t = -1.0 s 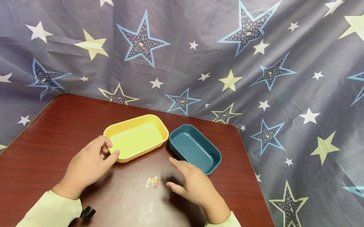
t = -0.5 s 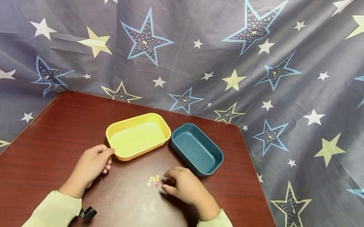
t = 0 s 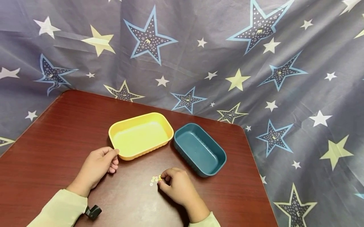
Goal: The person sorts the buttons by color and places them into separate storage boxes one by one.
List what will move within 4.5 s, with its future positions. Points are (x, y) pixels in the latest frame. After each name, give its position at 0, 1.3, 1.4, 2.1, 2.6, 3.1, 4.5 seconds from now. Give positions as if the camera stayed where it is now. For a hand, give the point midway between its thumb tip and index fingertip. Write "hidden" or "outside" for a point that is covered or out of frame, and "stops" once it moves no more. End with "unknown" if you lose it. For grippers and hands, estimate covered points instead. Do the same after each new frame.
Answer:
yellow button: (160, 180) (162, 174) (162, 172) (159, 150) (159, 133) (155, 129) hidden
right hand: (158, 180) (161, 172) (161, 171) (157, 149) (156, 134) (153, 129) (160, 159)

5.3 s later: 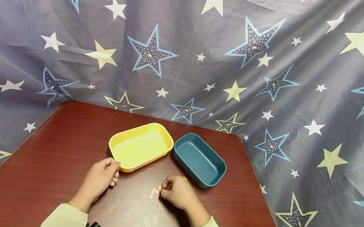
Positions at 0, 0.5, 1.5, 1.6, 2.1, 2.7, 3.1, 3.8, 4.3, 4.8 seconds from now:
red button: hidden hidden hidden (161, 188) (163, 185) (174, 167) (187, 155) (191, 150) (190, 152) hidden
right hand: (160, 191) (159, 192) (161, 191) (161, 190) (163, 186) (173, 168) (183, 153) (187, 150) stops

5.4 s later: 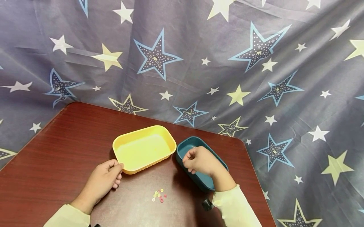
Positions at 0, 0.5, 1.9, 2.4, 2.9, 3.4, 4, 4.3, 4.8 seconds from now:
pale yellow button: (162, 190) (162, 190) (160, 192) (160, 193) (160, 185) (165, 177) (167, 158) (167, 149) (163, 141)
right hand: (181, 164) (166, 184) (159, 193) (159, 193) (160, 185) (162, 176) (164, 157) (164, 149) (161, 141)

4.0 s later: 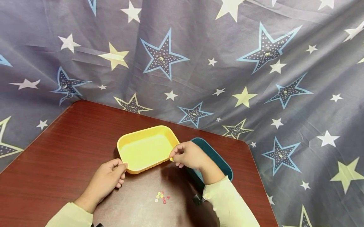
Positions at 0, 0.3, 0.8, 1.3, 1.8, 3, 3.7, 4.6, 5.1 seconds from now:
pale yellow button: (171, 159) (171, 150) (167, 142) (167, 142) hidden hidden hidden hidden hidden
red button: (168, 197) (168, 197) (168, 197) (168, 197) (168, 197) (168, 197) (168, 197) (168, 196) (171, 188)
right hand: (168, 158) (168, 150) (165, 141) (163, 141) (170, 144) (166, 197) (167, 197) (168, 196) (169, 189)

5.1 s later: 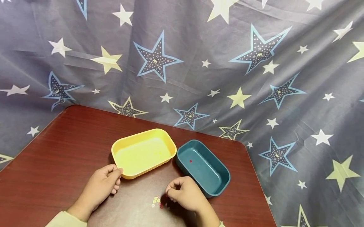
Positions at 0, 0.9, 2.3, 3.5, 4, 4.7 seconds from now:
red button: (167, 192) (184, 169) (191, 152) hidden (185, 157) (185, 157)
right hand: (165, 193) (180, 168) (188, 152) (174, 174) (162, 202) (159, 206)

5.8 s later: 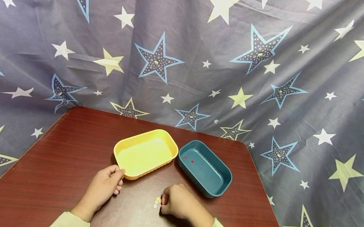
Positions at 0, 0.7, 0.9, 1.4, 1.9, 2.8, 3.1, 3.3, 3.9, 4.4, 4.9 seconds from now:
red button: (162, 206) (166, 200) (168, 196) (171, 191) (172, 193) (171, 195) (173, 190) (179, 180) (193, 159) (194, 156) (194, 159)
right hand: (161, 208) (165, 202) (167, 197) (169, 193) (171, 194) (171, 194) (173, 189) (177, 181) (189, 159) stops

